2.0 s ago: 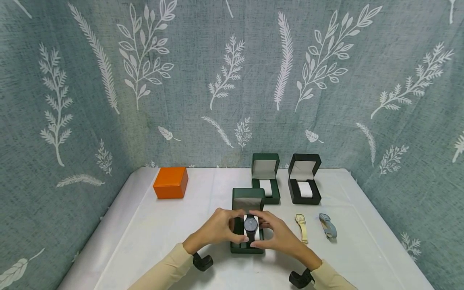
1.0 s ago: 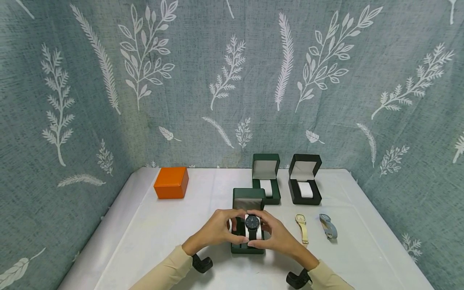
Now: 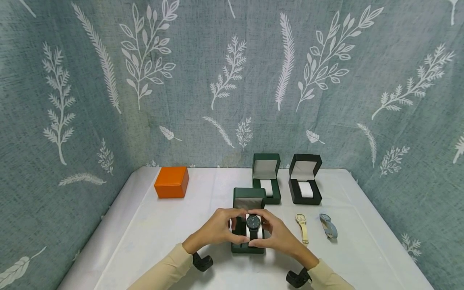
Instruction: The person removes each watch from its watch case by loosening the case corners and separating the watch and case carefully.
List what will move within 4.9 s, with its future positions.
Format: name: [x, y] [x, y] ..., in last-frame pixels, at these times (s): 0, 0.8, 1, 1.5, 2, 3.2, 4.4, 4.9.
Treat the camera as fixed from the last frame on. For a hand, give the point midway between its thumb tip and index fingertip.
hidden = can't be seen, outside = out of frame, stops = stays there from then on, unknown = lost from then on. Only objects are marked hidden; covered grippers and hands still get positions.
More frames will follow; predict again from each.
black wristwatch: [253, 225] [255, 224] [255, 224] [256, 224] [255, 224] [260, 225] [278, 228] [279, 227]
right hand: [243, 225] [244, 223] [244, 224] [247, 224] [245, 224] [250, 225] [268, 227] [269, 227]

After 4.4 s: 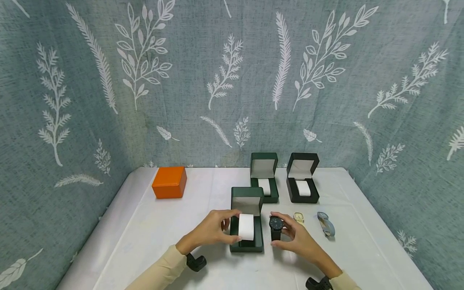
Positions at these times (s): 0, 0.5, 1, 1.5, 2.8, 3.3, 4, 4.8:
right hand: [266, 226] [266, 226] [267, 224] [270, 219] [271, 219] [269, 218] [254, 226] [251, 229]

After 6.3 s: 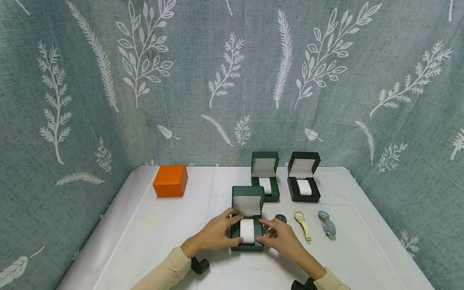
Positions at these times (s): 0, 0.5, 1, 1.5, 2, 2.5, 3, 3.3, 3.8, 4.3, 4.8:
white watch cushion: [247, 230] [247, 231] [247, 230] [236, 217] [227, 195] [226, 188] stops
green watch case: [247, 218] [247, 218] [247, 218] [236, 205] [227, 185] [226, 178] stops
left hand: [238, 227] [230, 224] [228, 228] [218, 215] [210, 194] [209, 187] [208, 185] [208, 186] [208, 189] [197, 192] [174, 176]
right hand: [251, 229] [252, 230] [252, 233] [241, 218] [231, 197] [229, 189] [226, 190] [226, 192] [227, 188] [224, 188] [210, 190]

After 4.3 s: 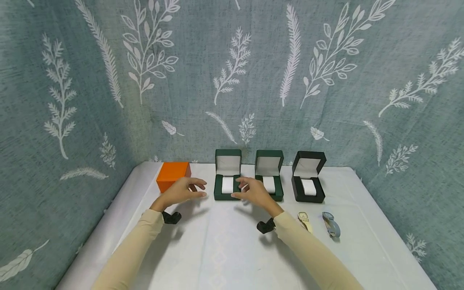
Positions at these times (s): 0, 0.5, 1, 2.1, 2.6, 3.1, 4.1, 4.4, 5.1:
orange watch case: [173, 175] [173, 175] [173, 175] [174, 177] [174, 183] [174, 185] [184, 194] [194, 199] [208, 215]
left hand: [201, 189] [177, 173] [157, 173] [159, 176] [159, 179] [158, 181] [169, 190] [180, 195] [192, 211]
right hand: [228, 187] [213, 188] [195, 190] [177, 190] [179, 191] [178, 190] [190, 199] [201, 205] [216, 221]

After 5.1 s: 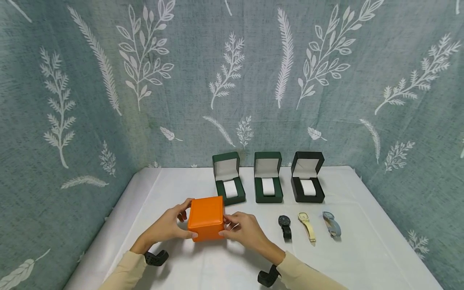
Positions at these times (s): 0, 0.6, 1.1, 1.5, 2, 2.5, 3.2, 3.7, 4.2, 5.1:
orange watch case: [207, 218] [223, 228] [234, 235] [235, 236] [233, 236] stops
left hand: [191, 215] [206, 223] [218, 229] [220, 232] [218, 232] [214, 233] [216, 236] stops
right hand: [215, 224] [231, 234] [243, 243] [245, 245] [243, 245] [241, 232] [236, 232] [236, 232] [236, 228] [237, 219]

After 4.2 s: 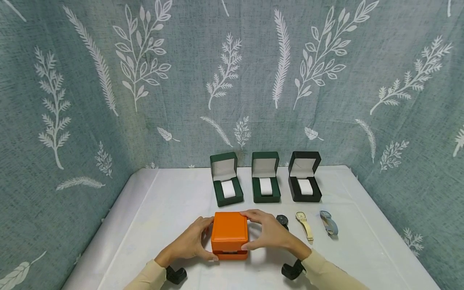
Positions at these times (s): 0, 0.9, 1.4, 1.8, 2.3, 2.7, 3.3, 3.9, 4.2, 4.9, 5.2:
orange watch case: [230, 236] [230, 234] [229, 233] [229, 231] [230, 226] stops
right hand: [234, 228] [235, 219] [234, 213] [236, 204] [236, 201] [237, 201] [240, 218] [235, 232] stops

